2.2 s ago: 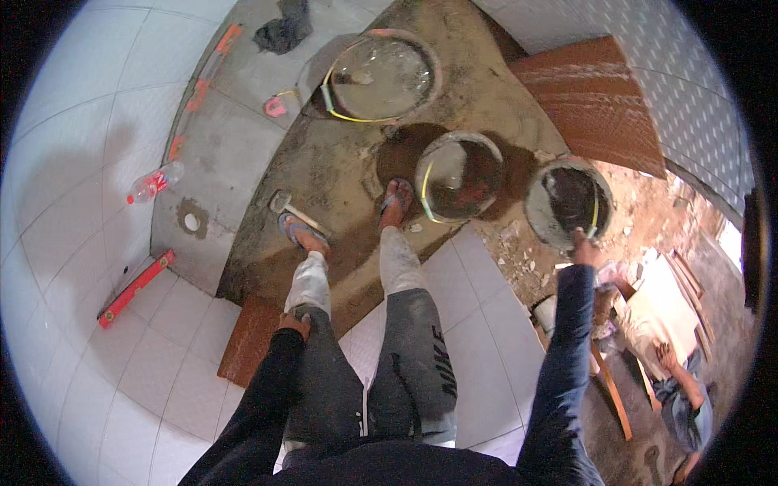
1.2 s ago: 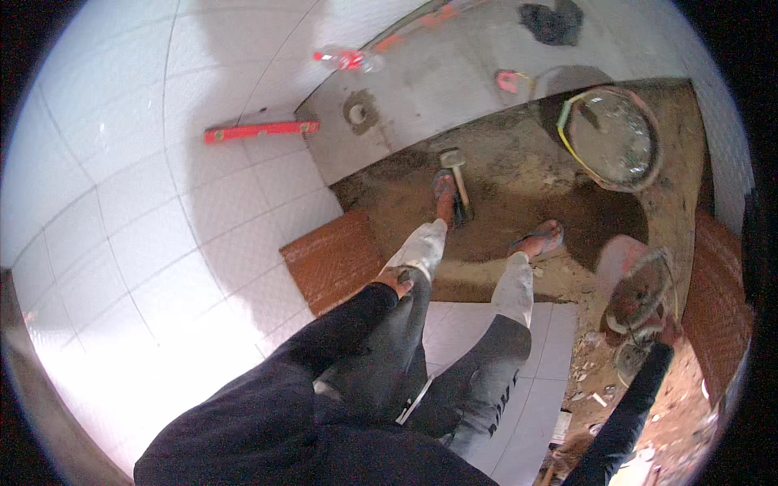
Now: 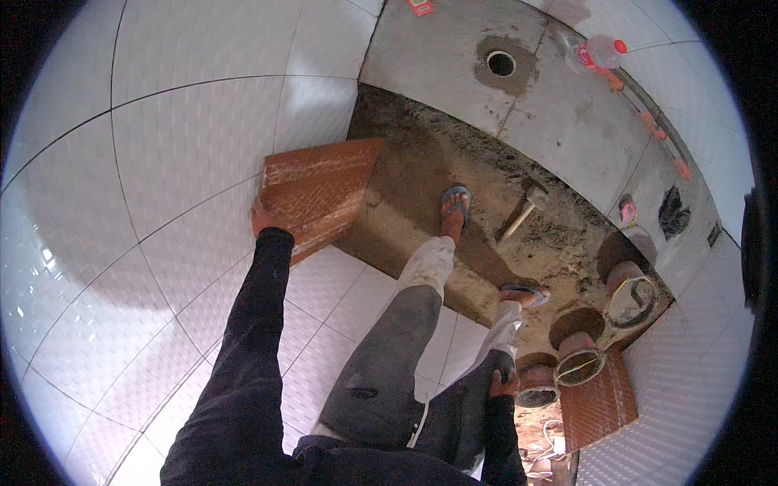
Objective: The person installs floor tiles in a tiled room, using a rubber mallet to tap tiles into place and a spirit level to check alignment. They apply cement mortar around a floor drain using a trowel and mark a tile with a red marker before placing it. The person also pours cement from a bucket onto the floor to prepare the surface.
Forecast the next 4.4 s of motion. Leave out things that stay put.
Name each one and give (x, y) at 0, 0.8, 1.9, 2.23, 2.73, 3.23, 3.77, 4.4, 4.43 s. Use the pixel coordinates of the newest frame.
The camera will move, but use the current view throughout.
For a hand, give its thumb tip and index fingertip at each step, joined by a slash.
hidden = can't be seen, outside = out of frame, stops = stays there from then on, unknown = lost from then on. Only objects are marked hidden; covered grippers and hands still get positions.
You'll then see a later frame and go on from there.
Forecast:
large gray floor tile with brown back: (319, 194) (346, 223) outside outside (496, 318) (434, 206) (415, 183) (414, 175) (413, 175)
left hand: (279, 207)/(263, 198) (323, 247)/(315, 234) outside (360, 420)/(381, 420) (368, 264)/(390, 261) (357, 233)/(365, 242) (349, 226)/(356, 227) (343, 214)/(349, 214) (342, 214)/(349, 214)
right hand: (494, 371)/(510, 371) (505, 378)/(511, 374) (584, 449)/(576, 435) (571, 485)/(571, 468) (525, 450)/(557, 413) (528, 208)/(521, 200) (486, 182)/(478, 181) (477, 173)/(469, 171) (478, 173)/(471, 172)

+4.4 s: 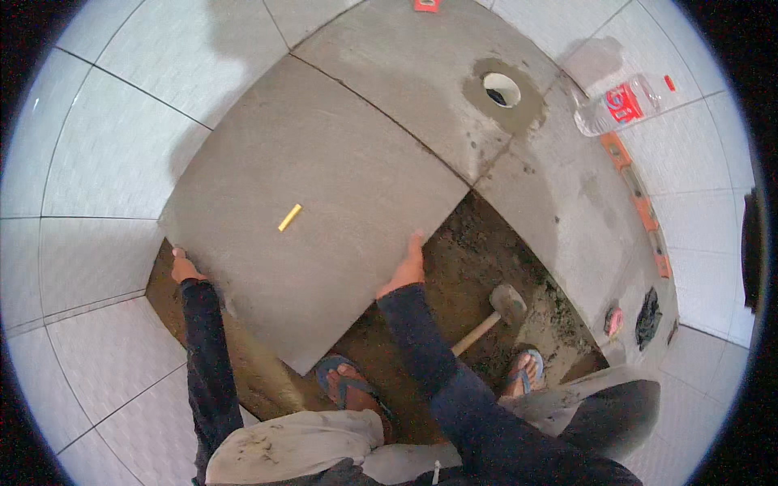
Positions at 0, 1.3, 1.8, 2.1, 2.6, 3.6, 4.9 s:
right hand: (418, 236)/(399, 241) (423, 231)/(404, 233) (427, 226)/(404, 225) (424, 227)/(404, 228) (425, 229)/(403, 232) (413, 233)/(396, 246) (416, 233)/(395, 249)

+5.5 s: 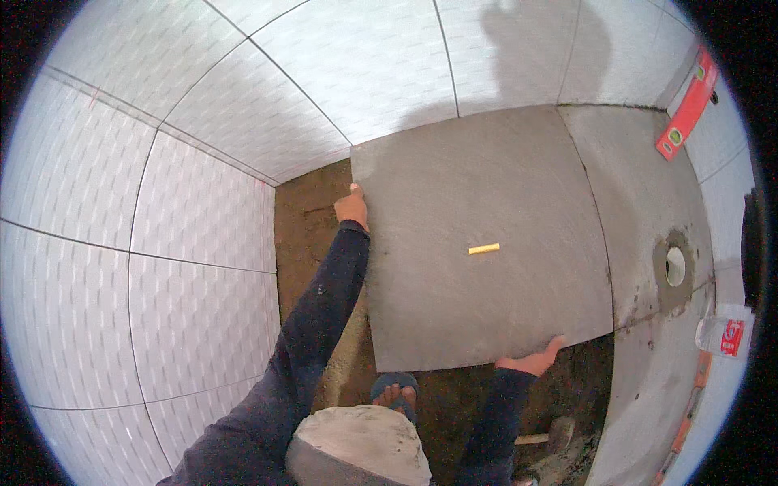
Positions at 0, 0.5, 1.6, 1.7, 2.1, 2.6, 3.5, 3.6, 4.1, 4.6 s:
large gray floor tile with brown back: (483, 241) (480, 239) (551, 214) (576, 208) (720, 288) hidden hidden hidden hidden hidden
left hand: (355, 182)/(356, 200) (351, 180)/(353, 198) (196, 119)/(245, 107) (208, 84)/(262, 89) unknown
right hand: (564, 335)/(546, 325) (561, 336)/(544, 324) (671, 359)/(661, 357) unknown

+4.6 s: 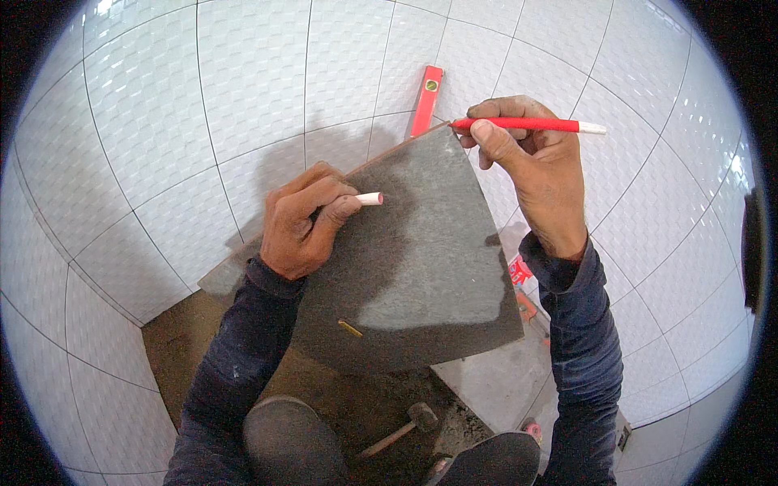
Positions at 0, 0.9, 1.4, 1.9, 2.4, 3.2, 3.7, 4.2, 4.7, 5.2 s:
large gray floor tile with brown back: (389, 261) (392, 260) (398, 256) (405, 257) (413, 255) (421, 258) (428, 258) (425, 257) (423, 258) (415, 259)
red marker pen: (528, 125) (528, 124) (535, 148) (542, 177) (546, 203) (549, 235) (551, 253) (551, 265) (551, 276) (550, 288)
white marker cap: (370, 198) (373, 197) (369, 194) (367, 191) (368, 188) (363, 185) (360, 183) (352, 178) (345, 172) (330, 163)
left hand: (348, 195)/(359, 197) (356, 193)/(359, 195) (354, 192)/(360, 194) (353, 187)/(357, 191) (359, 186)/(356, 191) (355, 183)/(352, 192) (354, 184)/(349, 193) (345, 180)/(346, 185) (338, 176)/(337, 181) (327, 167)/(329, 159)
right hand: (475, 124)/(477, 119) (480, 128)/(479, 127) (489, 150)/(488, 150) (499, 180)/(496, 176) (508, 206)/(506, 203) (517, 237)/(515, 234) (521, 253)/(519, 250) (521, 265)/(520, 263) (523, 278)/(521, 275) (525, 287)/(523, 283)

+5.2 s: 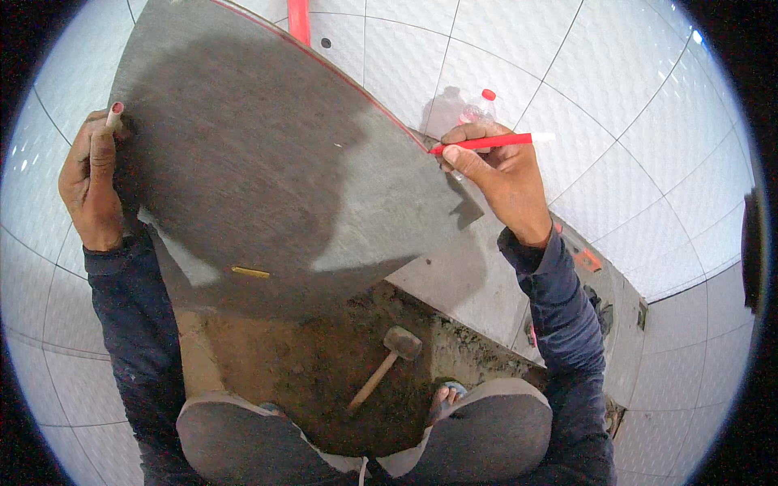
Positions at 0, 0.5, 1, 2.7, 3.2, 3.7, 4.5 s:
large gray floor tile with brown back: (274, 164) (274, 165) (272, 168) hidden hidden (289, 173) (231, 182)
red marker pen: (492, 142) (499, 152) (506, 162) (518, 193) (519, 197) (518, 201) (359, 25)
white marker cap: (114, 115) (108, 107) (100, 102) hidden hidden (101, 98) (216, 102)
left hand: (104, 123)/(120, 111) (98, 122)/(114, 104) (91, 124)/(107, 99) unknown
right hand: (451, 149)/(449, 146) (461, 160)/(460, 155) (469, 170)/(468, 166) (487, 199)/(487, 197) (491, 204)/(490, 203) (492, 207)/(492, 202) (312, 15)/(311, 28)

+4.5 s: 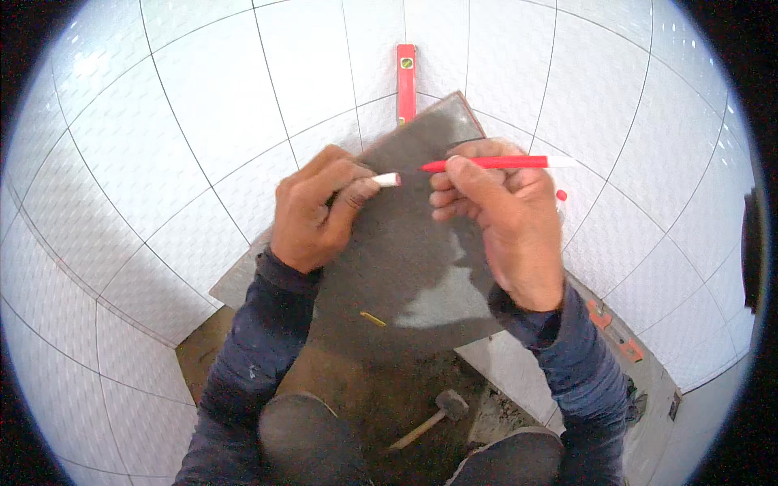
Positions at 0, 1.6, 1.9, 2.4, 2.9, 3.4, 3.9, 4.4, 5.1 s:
large gray floor tile with brown back: (389, 243) (416, 230) (422, 221) (384, 223) (389, 279) (408, 259) (484, 285) (681, 386) hidden
red marker pen: (498, 163) (678, 325) hidden hidden hidden hidden hidden hidden hidden
left hand: (374, 169)/(380, 166) (374, 166)/(360, 160) (352, 151)/(345, 157) (293, 171)/(283, 165) (292, 271)/(281, 264) (305, 233)/(311, 205) (416, 201)/(432, 174) (700, 257)/(689, 215) unknown
right hand: (475, 151)/(465, 152) (648, 345)/(663, 304) unknown

